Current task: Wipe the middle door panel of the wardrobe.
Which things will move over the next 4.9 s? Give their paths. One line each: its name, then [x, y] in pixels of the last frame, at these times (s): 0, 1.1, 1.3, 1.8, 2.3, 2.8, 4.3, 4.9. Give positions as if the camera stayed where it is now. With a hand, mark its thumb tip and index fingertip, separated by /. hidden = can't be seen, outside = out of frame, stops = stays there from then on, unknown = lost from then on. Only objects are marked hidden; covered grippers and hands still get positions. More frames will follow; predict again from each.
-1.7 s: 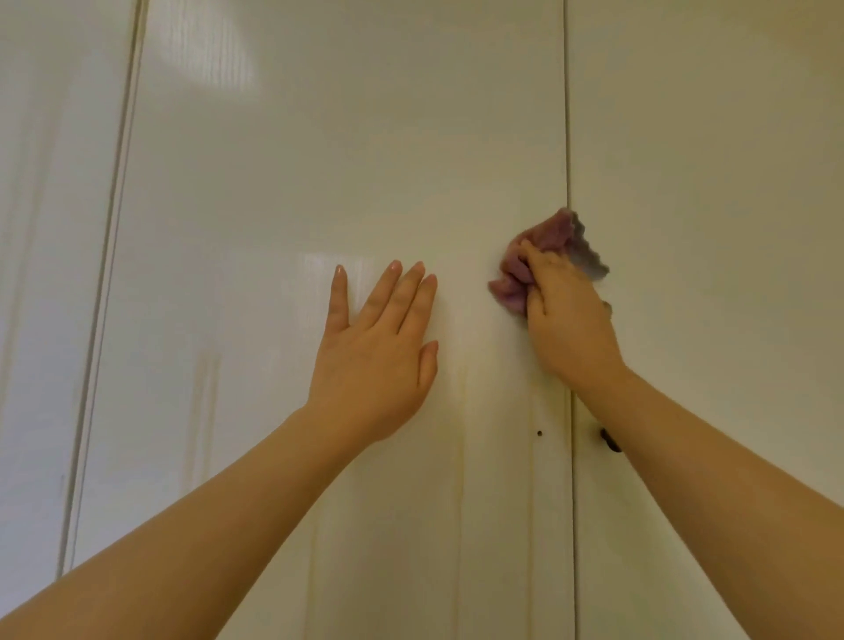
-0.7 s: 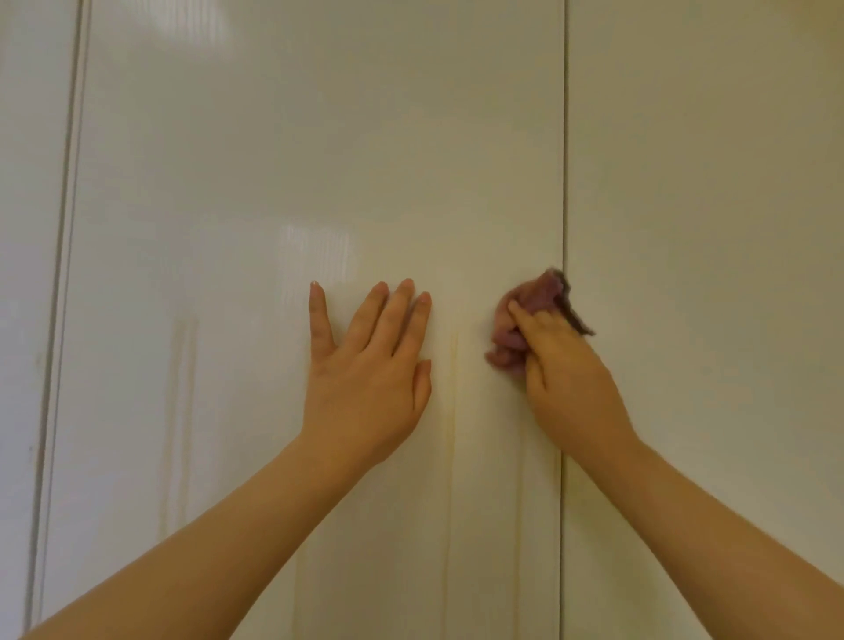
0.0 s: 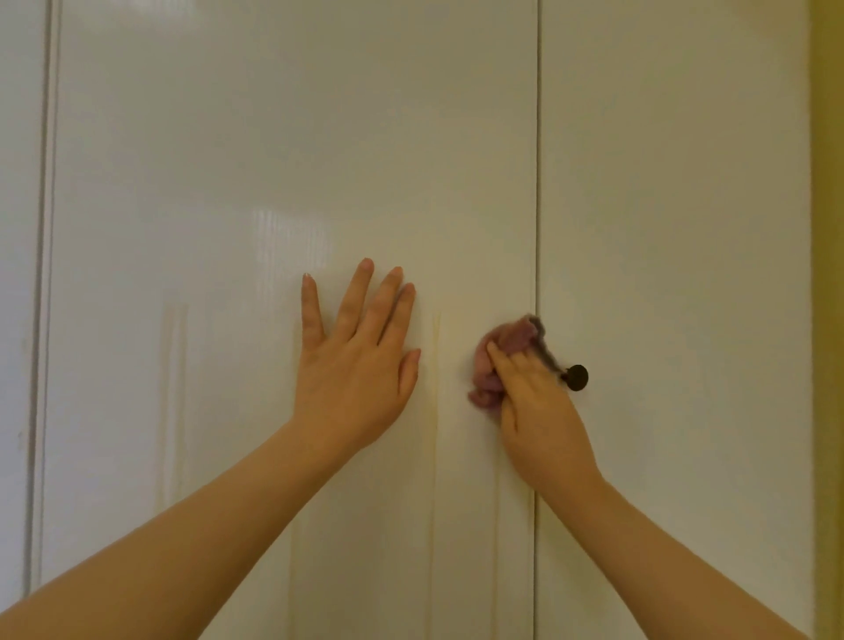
purple and grey cleaning cloth: [510, 360] [446, 417] [445, 309] [417, 395] [338, 358] [324, 320] [199, 342] [401, 315]
left hand: [407, 341]/[391, 285] [345, 353]/[335, 291] [318, 333]/[306, 272] [296, 336]/[287, 272] [220, 340]/[209, 277] [146, 345]/[130, 276] [76, 418]/[52, 346] [97, 407]/[49, 348]
right hand: [507, 386]/[487, 338] [435, 444]/[417, 391] [434, 342]/[427, 292] [406, 420]/[393, 367] [324, 348]/[323, 317] [303, 335]/[307, 299] [167, 372]/[164, 349] [382, 337]/[370, 319]

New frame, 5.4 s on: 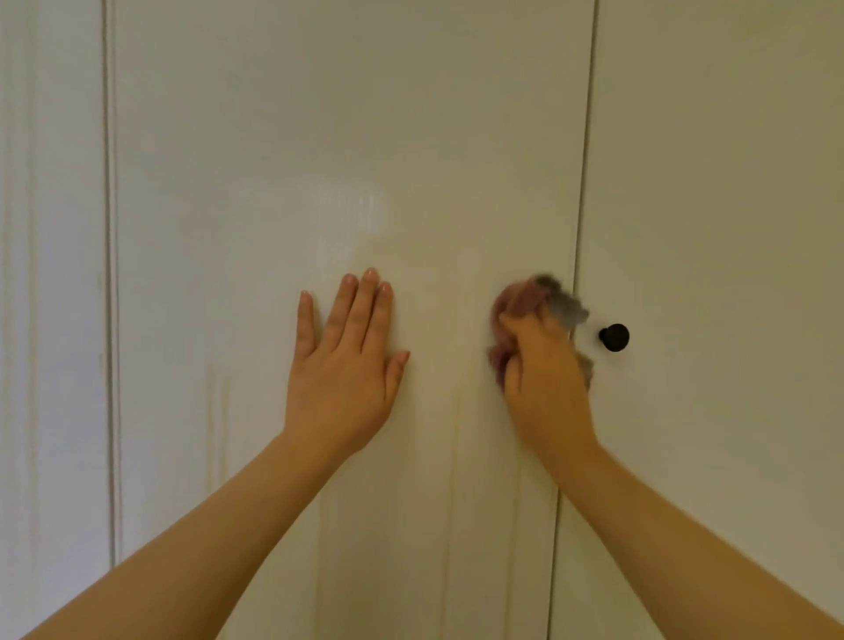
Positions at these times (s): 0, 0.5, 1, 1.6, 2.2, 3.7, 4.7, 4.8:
purple and grey cleaning cloth: [534, 329] [525, 456] [533, 421] [513, 442] [476, 363] [489, 384] [349, 446] [362, 371]
left hand: [398, 342]/[367, 281] [397, 340]/[370, 281] [405, 443]/[401, 382] [418, 454]/[402, 391] [422, 491]/[405, 391] [429, 485]/[405, 394] [287, 462]/[252, 379] [272, 465]/[244, 384]
right hand: [510, 345]/[497, 324] [512, 473]/[492, 442] [531, 430]/[505, 409] [491, 451]/[481, 427] [457, 382]/[455, 358] [455, 401]/[451, 369] [336, 469]/[320, 450] [340, 392]/[335, 372]

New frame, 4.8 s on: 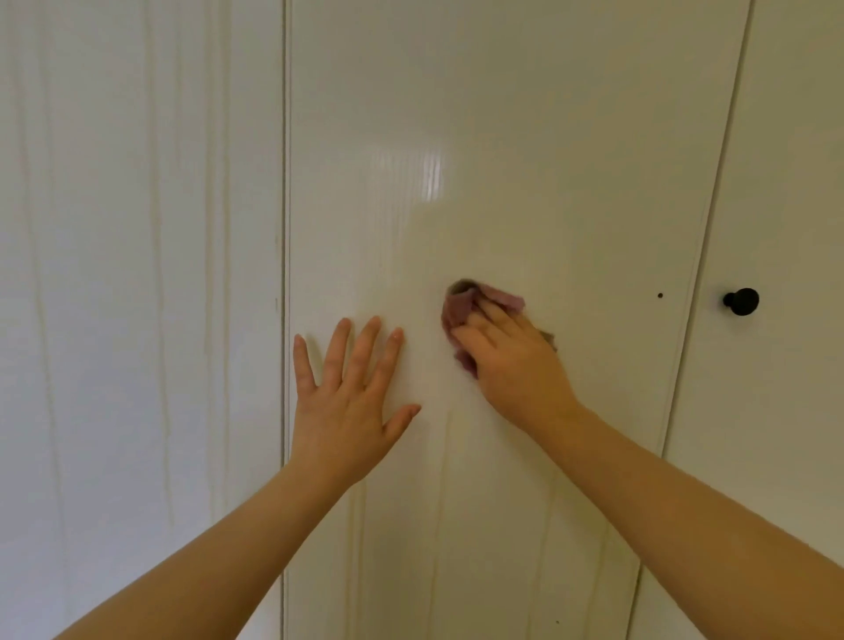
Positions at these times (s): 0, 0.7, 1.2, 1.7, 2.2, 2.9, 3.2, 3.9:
purple and grey cleaning cloth: [487, 323] [393, 359] [409, 280] [355, 394] [400, 335] [413, 322] [414, 360] [488, 373]
left hand: [412, 398]/[385, 329] [338, 429]/[307, 334] [323, 453]/[306, 336] [308, 460]/[301, 341] [312, 459]/[303, 340] [305, 464]/[302, 341] [300, 464]/[301, 341] [304, 453]/[325, 336]
right hand: [467, 341]/[460, 324] [383, 378]/[369, 356] [387, 311]/[380, 291] [347, 414]/[333, 412] [391, 347]/[375, 339] [401, 336]/[388, 321] [406, 375]/[386, 363] [477, 387]/[460, 371]

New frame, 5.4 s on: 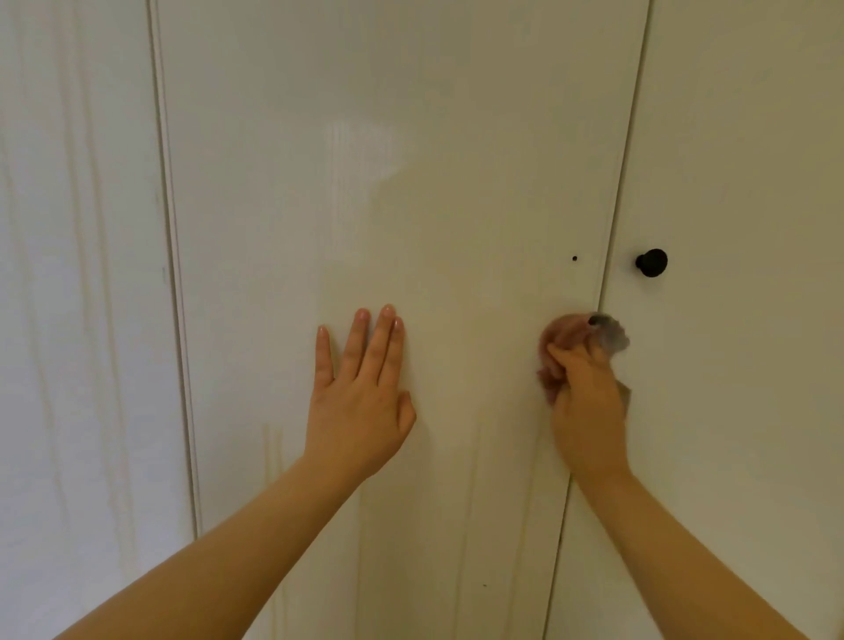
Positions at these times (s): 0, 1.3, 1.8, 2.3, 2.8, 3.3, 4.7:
purple and grey cleaning cloth: [580, 355] [556, 391] [538, 474] [529, 407] [487, 430] [428, 446] [296, 435]
left hand: [399, 387]/[387, 320] [449, 433]/[425, 361] [428, 454]/[391, 382] [417, 456]/[379, 382] [387, 459]/[347, 384] [296, 472]/[246, 400] [167, 512]/[91, 451]
right hand: [552, 369]/[547, 349] [541, 410]/[533, 374] [512, 498]/[505, 455] [508, 430]/[506, 394] [463, 451]/[462, 412] [408, 462]/[400, 432] [293, 462]/[263, 435]

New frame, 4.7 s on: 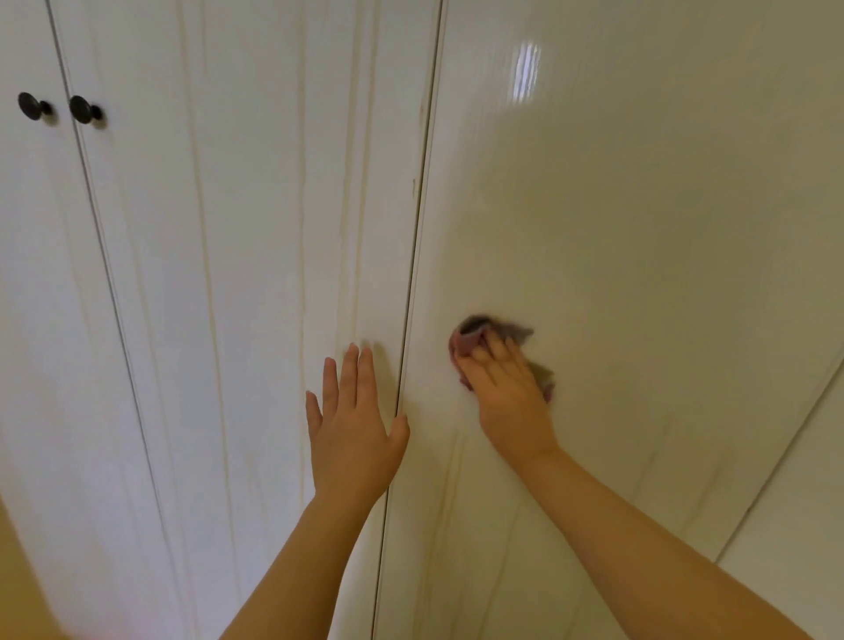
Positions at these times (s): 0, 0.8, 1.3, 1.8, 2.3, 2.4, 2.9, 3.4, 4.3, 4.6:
purple and grey cleaning cloth: [494, 354] [589, 382] [662, 487] [734, 475] [753, 439] [730, 465] [654, 513] [619, 502] [403, 434] [467, 496]
left hand: [398, 395]/[349, 333] [503, 436]/[476, 370] [571, 441]/[544, 372] [593, 441]/[572, 372] [580, 449]/[554, 379] [581, 460]/[557, 388] [532, 458]/[502, 390] [489, 454]/[461, 391] [412, 412]/[401, 412] [473, 470]/[469, 480]
right hand: [490, 376]/[464, 348] [574, 393]/[562, 370] [646, 500]/[628, 475] [721, 489]/[702, 455] [726, 457]/[709, 422] [710, 487]/[703, 448] [644, 535]/[634, 489] [606, 525]/[596, 475] [565, 477]/[563, 457] [557, 498]/[552, 476]

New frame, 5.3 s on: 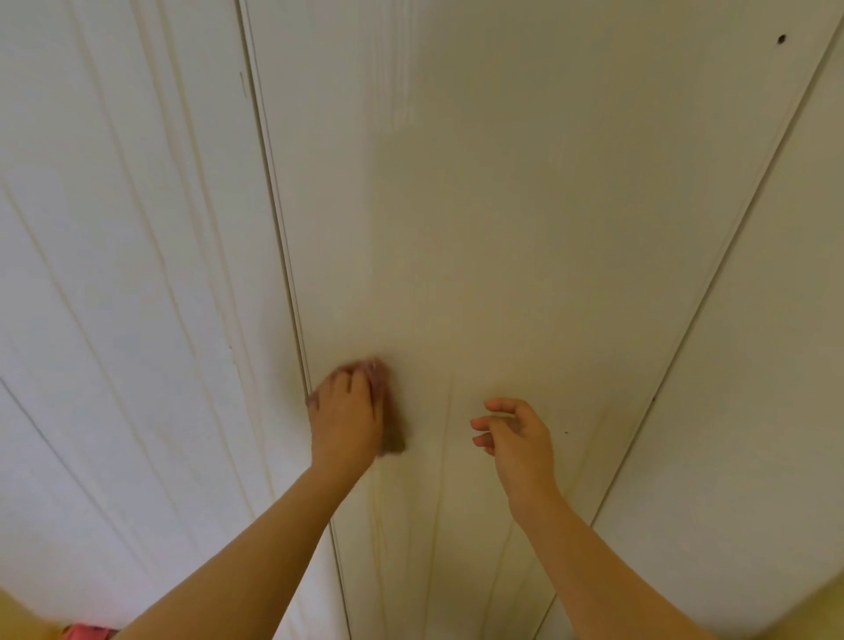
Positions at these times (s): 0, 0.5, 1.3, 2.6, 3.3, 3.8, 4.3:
purple and grey cleaning cloth: [365, 402] [366, 396] [434, 422] [528, 409] [579, 386] [569, 426] [483, 459]
left hand: [374, 378]/[365, 372] [371, 424]/[377, 388] [422, 448]/[454, 423] [507, 423]/[538, 403] [564, 401]/[590, 379] [535, 442]/[550, 426] [457, 464]/[467, 443]
right hand: [492, 422]/[482, 406] [477, 422]/[467, 404] [530, 427]/[530, 412] [601, 458]/[642, 413] [620, 484]/[656, 438] [644, 493]/[679, 447] [639, 504]/[671, 453]

